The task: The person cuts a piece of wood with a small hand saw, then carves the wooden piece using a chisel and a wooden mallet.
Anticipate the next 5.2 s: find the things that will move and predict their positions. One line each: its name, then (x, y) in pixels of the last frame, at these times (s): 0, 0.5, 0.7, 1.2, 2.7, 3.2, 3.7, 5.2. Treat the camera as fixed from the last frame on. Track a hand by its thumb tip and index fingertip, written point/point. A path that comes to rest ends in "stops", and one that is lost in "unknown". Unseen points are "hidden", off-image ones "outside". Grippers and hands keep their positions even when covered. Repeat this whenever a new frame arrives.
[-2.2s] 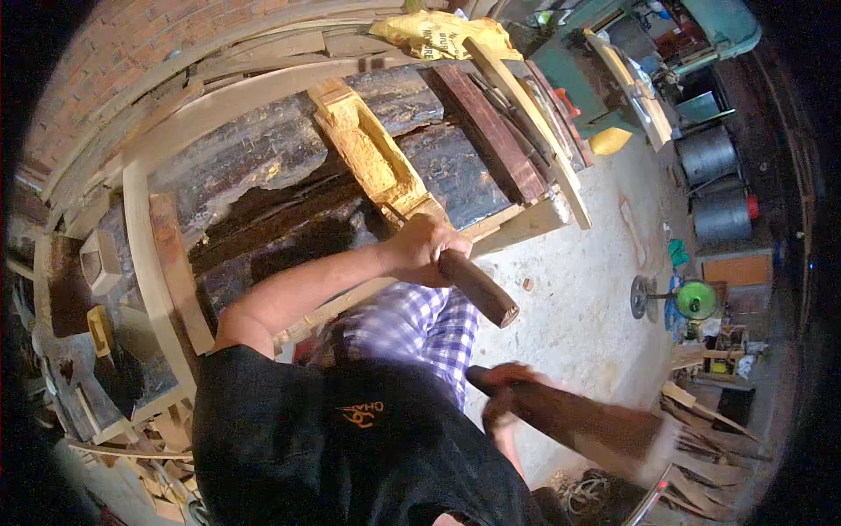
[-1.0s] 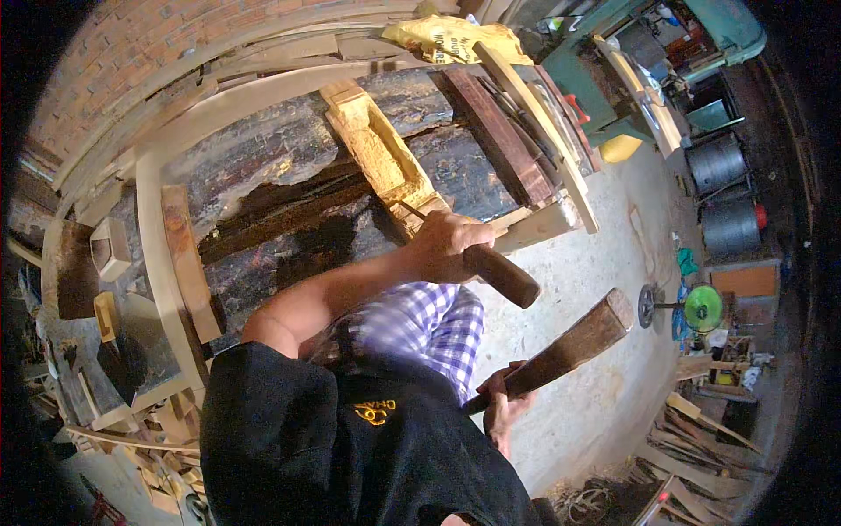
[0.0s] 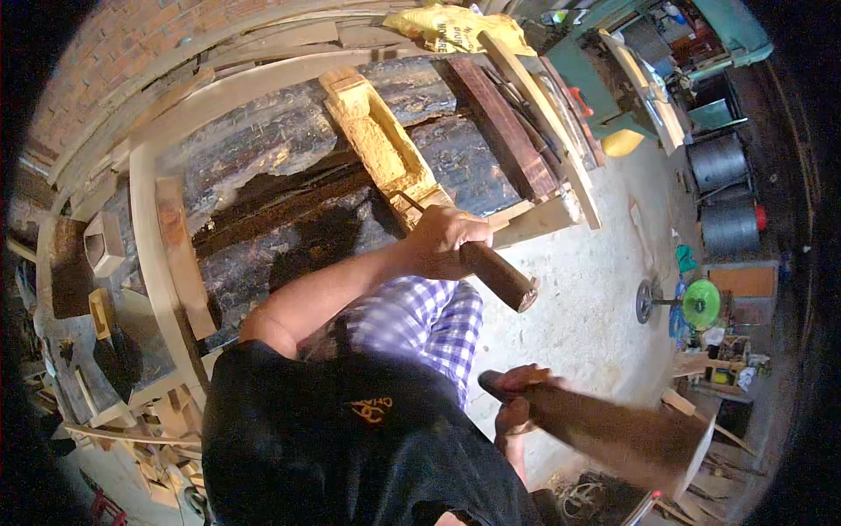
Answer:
wood-handled chisel: (473, 255) (473, 256) (471, 259) (473, 258) (453, 242) (465, 254) (464, 250) (470, 248)
club-shaped wooden mallet: (598, 427) (530, 326) (590, 420) (528, 325) (513, 318) (579, 368) (573, 350) (616, 432)
left hand: (488, 256)/(477, 248) (482, 261)/(476, 251) (479, 264)/(476, 251) (483, 260)/(475, 252) (468, 259)/(460, 246) (474, 259)/(464, 248) stops
right hand: (494, 381)/(516, 362) (483, 361)/(498, 352) (508, 376)/(519, 360) (482, 363)/(498, 350) (482, 367)/(505, 351) (498, 377)/(528, 357) (498, 380)/(524, 359) (487, 397)/(501, 374)

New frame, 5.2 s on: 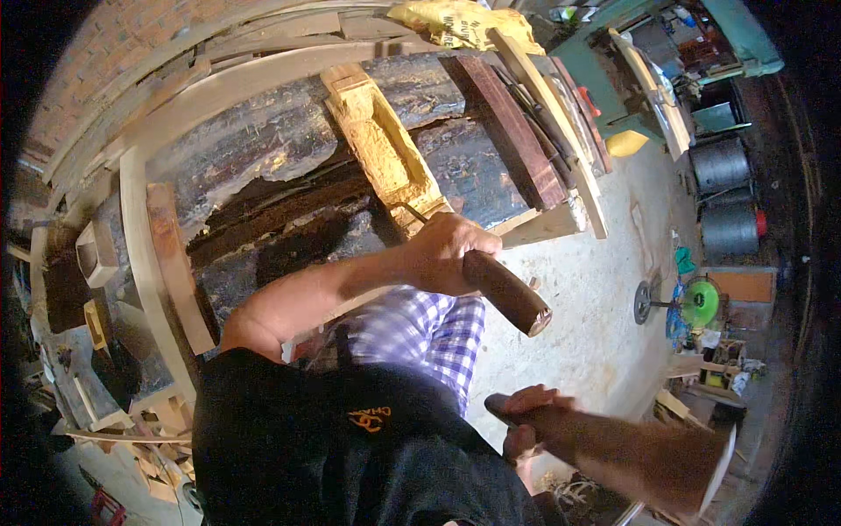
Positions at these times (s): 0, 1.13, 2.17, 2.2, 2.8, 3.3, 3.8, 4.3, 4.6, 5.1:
wood-handled chisel: (478, 268) (476, 275) (472, 290) (473, 289) (471, 276) (471, 277) (470, 283) (469, 288) (469, 288) (472, 281)
club-shaped wooden mallet: (612, 451) (590, 384) (592, 385) (593, 383) (589, 387) (566, 418) (559, 367) (568, 459) (584, 453) (511, 355)
left hand: (489, 281)/(473, 266) (484, 281)/(479, 272) (482, 296)/(477, 282) (484, 297)/(477, 282) (484, 286)/(472, 273) (488, 290)/(475, 273) (480, 293)/(471, 276) (475, 295)/(479, 282) (475, 296)/(476, 281) (476, 287)/(479, 274)
right hand: (488, 413)/(503, 390) (502, 392)/(540, 370) (511, 397)/(540, 376) (510, 397)/(540, 374) (503, 400)/(528, 381) (481, 393)/(490, 390) (491, 387)/(506, 379) (484, 390)/(494, 387) (492, 394)/(509, 384) (471, 380)/(483, 373)

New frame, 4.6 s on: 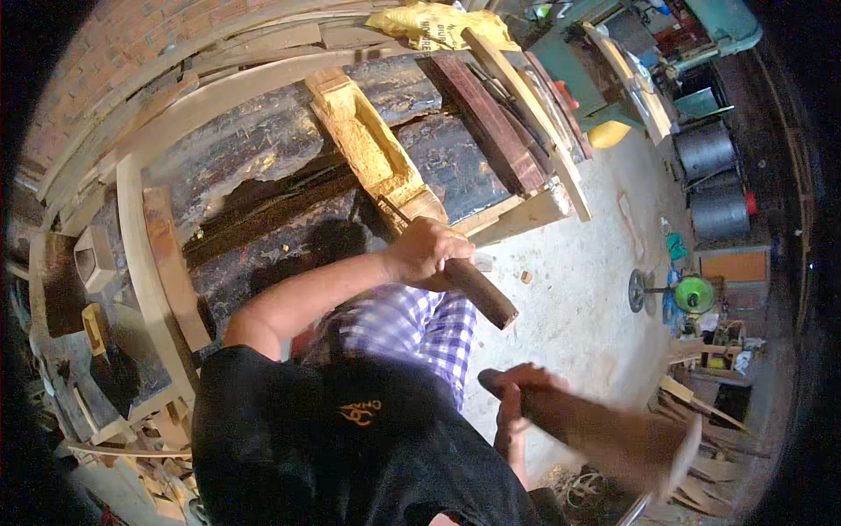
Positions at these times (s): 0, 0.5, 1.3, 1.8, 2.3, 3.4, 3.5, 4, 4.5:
wood-handled chisel: (456, 270) (459, 264) (450, 252) (455, 270) (413, 223) (361, 177) (362, 175) (488, 243) (489, 217)
club-shaped wooden mallet: (589, 427) (505, 336) (534, 340) (535, 340) (532, 336) (512, 325) (506, 325) (541, 339) (557, 338)
left hand: (463, 277)/(463, 263) (463, 270)/(466, 256) (460, 255)/(454, 245) (465, 269)/(451, 256) (411, 220)/(413, 207) (372, 193)/(360, 171) (377, 192)/(363, 172) (505, 239)/(495, 230) (504, 224)/(494, 212)
right hand: (488, 375)/(504, 363) (467, 364)/(478, 357) (494, 376)/(508, 362) (493, 374)/(508, 360) (494, 368)/(504, 356) (477, 366)/(490, 356) (467, 369)/(487, 352) (496, 368)/(496, 360) (518, 362)/(513, 361)

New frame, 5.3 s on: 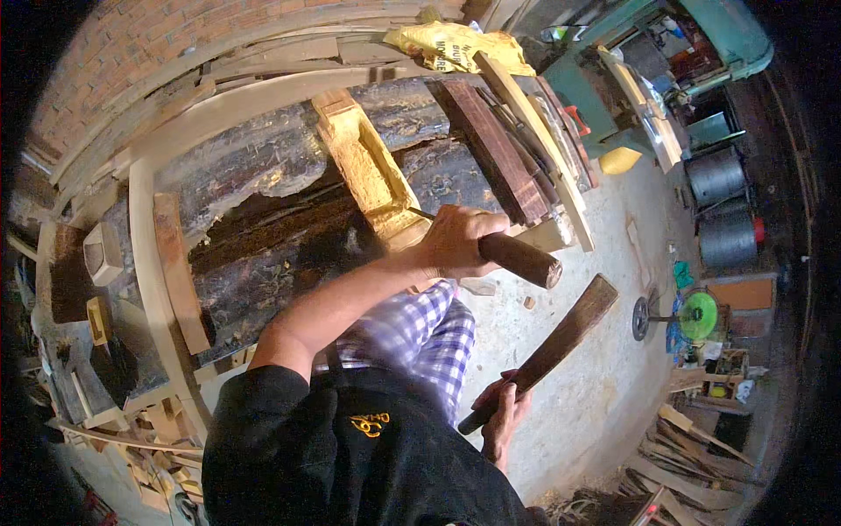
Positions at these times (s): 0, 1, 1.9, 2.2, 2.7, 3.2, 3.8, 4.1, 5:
wood-handled chisel: (490, 246) (489, 237) (475, 264) (451, 311) (447, 310) (446, 307) (447, 301) (445, 290) (451, 287)
club-shaped wooden mallet: (548, 352) (559, 356) (602, 402) (557, 365) (542, 362) (538, 362) (535, 362) (579, 448) (566, 435)
left hand: (502, 251)/(493, 238) (511, 252)/(493, 235) (493, 270)/(478, 260) (463, 308)/(457, 298) (456, 311)/(452, 299) (459, 309)/(452, 296) (461, 303)/(448, 289) (457, 294)/(451, 284) (466, 289)/(458, 279)
right hand: (512, 382)/(507, 376) (527, 386)/(524, 372) (531, 411)/(536, 382) (490, 400)/(502, 382) (477, 401)/(492, 384) (474, 401)/(489, 384) (473, 405)/(489, 386) (489, 430)/(517, 394) (472, 422)/(487, 399)

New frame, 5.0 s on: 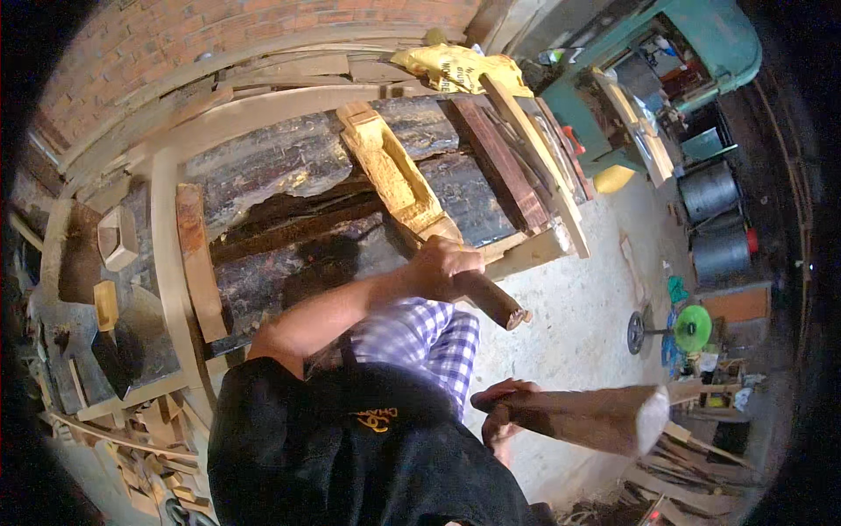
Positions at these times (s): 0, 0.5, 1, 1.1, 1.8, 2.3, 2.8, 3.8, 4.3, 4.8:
club-shaped wooden mallet: (576, 414) (514, 341) (575, 392) (591, 435) (578, 396) (615, 420) (563, 345) (559, 358) (507, 330) (574, 369)
right hand: (487, 404)/(499, 387) (476, 381)/(493, 373) (491, 381)/(504, 377) (510, 390)/(530, 385) (496, 393)/(515, 383) (533, 406)/(555, 385) (498, 384)/(527, 367) (498, 391)/(520, 378) (472, 380)/(492, 370) (498, 384)/(513, 375)

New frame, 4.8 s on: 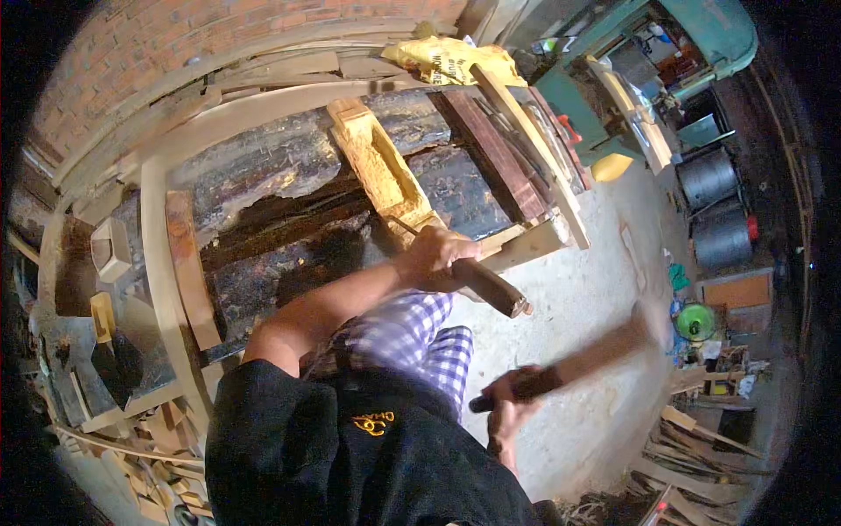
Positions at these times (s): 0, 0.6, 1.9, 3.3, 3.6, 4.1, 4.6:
wood-handled chisel: (464, 270) (456, 277) (464, 279) (464, 265) (460, 251) (452, 250) (453, 243)
club-shaped wooden mallet: (576, 366) (517, 362) (587, 401) (566, 346) (624, 378) (640, 446) (638, 405)
left hand: (472, 270)/(466, 263) (464, 280)/(462, 268) (469, 282)/(467, 269) (475, 274)/(474, 262) (476, 265)/(467, 249) (470, 256)/(455, 245) (466, 260)/(457, 245)
right hand: (498, 383)/(513, 373) (479, 378)/(488, 378) (497, 388)/(537, 372) (488, 386)/(524, 362) (515, 386)/(529, 359) (545, 417)/(546, 386) (537, 394)/(549, 369)

